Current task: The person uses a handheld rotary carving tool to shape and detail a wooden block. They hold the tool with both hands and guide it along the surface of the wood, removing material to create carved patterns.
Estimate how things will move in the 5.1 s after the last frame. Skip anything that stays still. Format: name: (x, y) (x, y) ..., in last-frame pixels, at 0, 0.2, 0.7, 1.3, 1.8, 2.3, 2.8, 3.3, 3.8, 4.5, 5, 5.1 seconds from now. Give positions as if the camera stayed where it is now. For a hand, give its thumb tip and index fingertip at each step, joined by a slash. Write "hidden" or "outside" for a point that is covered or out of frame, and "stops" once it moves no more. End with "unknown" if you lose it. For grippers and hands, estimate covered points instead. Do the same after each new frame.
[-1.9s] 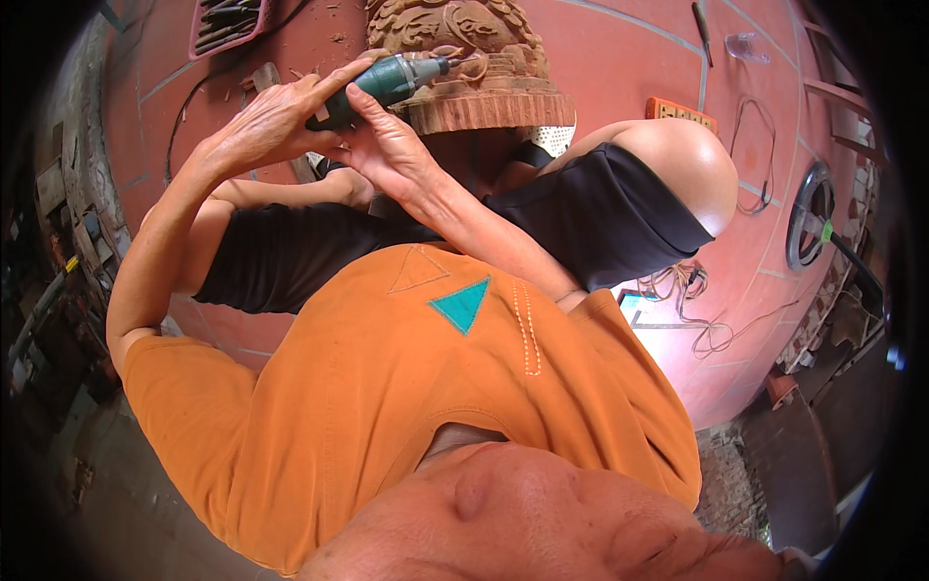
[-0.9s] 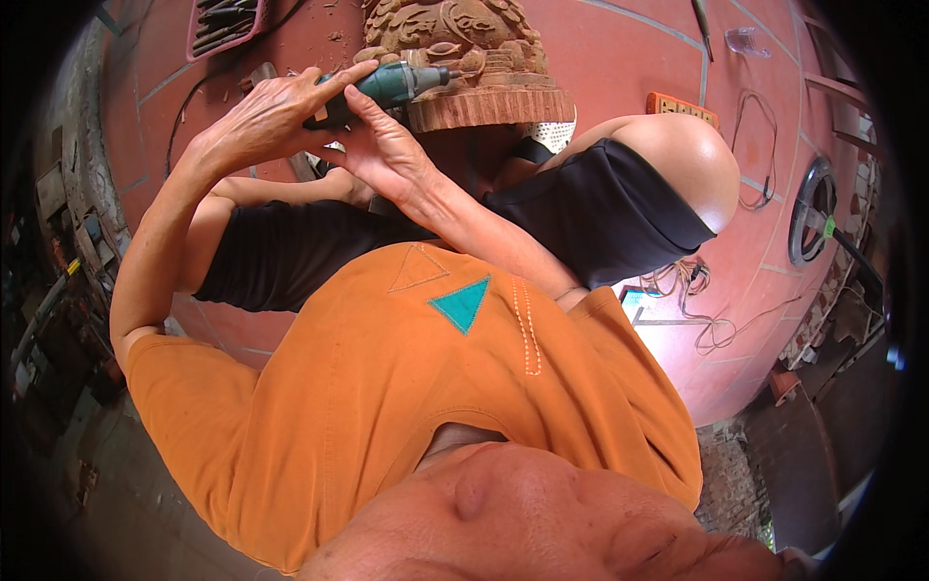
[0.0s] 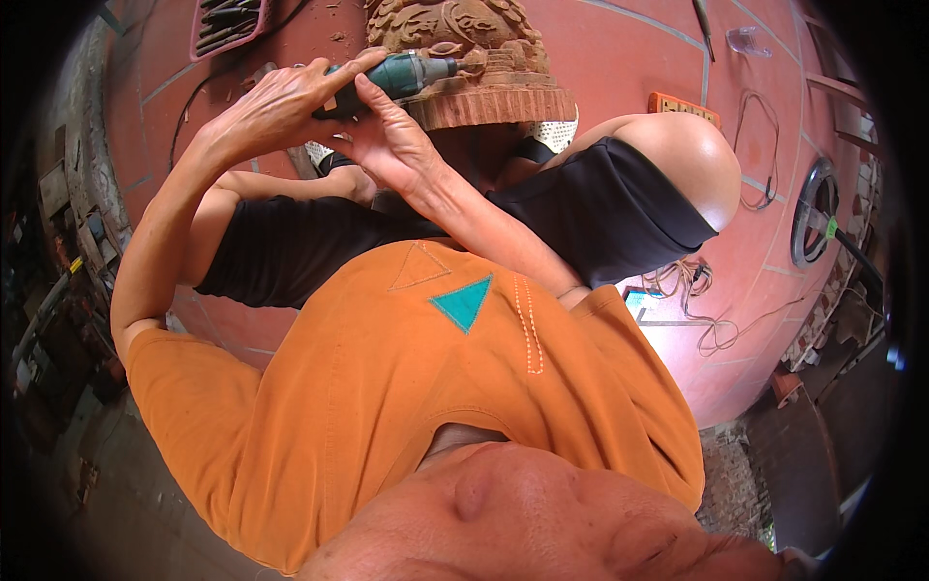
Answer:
green rotary carving tool: (388, 78) (387, 77) (384, 73) (396, 63) (413, 57) (420, 55) (418, 57) (413, 57) (406, 59) stops
left hand: (335, 131)/(381, 53) (336, 128)/(381, 52) (332, 127)/(375, 50) (338, 111)/(392, 38) (342, 100)/(419, 27) (347, 103)/(425, 24) (345, 108)/(422, 26) (342, 110)/(415, 27) (339, 113)/(411, 31) (337, 116)/(403, 34) stops
right hand: (364, 82)/(343, 75) (364, 80)/(342, 72) (363, 79)/(340, 70) (373, 65)/(347, 57) (404, 52)/(367, 37) (413, 47)/(372, 32) (412, 47)/(369, 35) (404, 48)/(365, 37) (397, 54)/(357, 40) stops

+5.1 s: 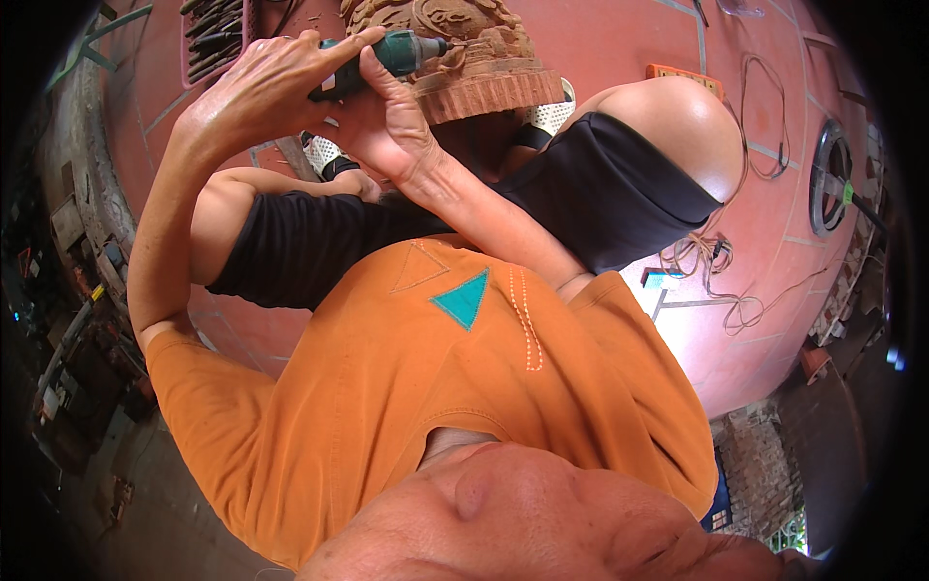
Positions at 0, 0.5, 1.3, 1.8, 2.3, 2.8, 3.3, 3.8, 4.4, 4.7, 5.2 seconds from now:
left hand: (322, 121)/(381, 29) (315, 103)/(378, 21) (322, 94)/(391, 23) (324, 99)/(387, 25) (320, 104)/(380, 30) (309, 103)/(376, 31) (308, 103)/(375, 31) (307, 102)/(377, 31) (311, 101)/(374, 31) (309, 108)/(373, 34) (313, 96)/(377, 32)

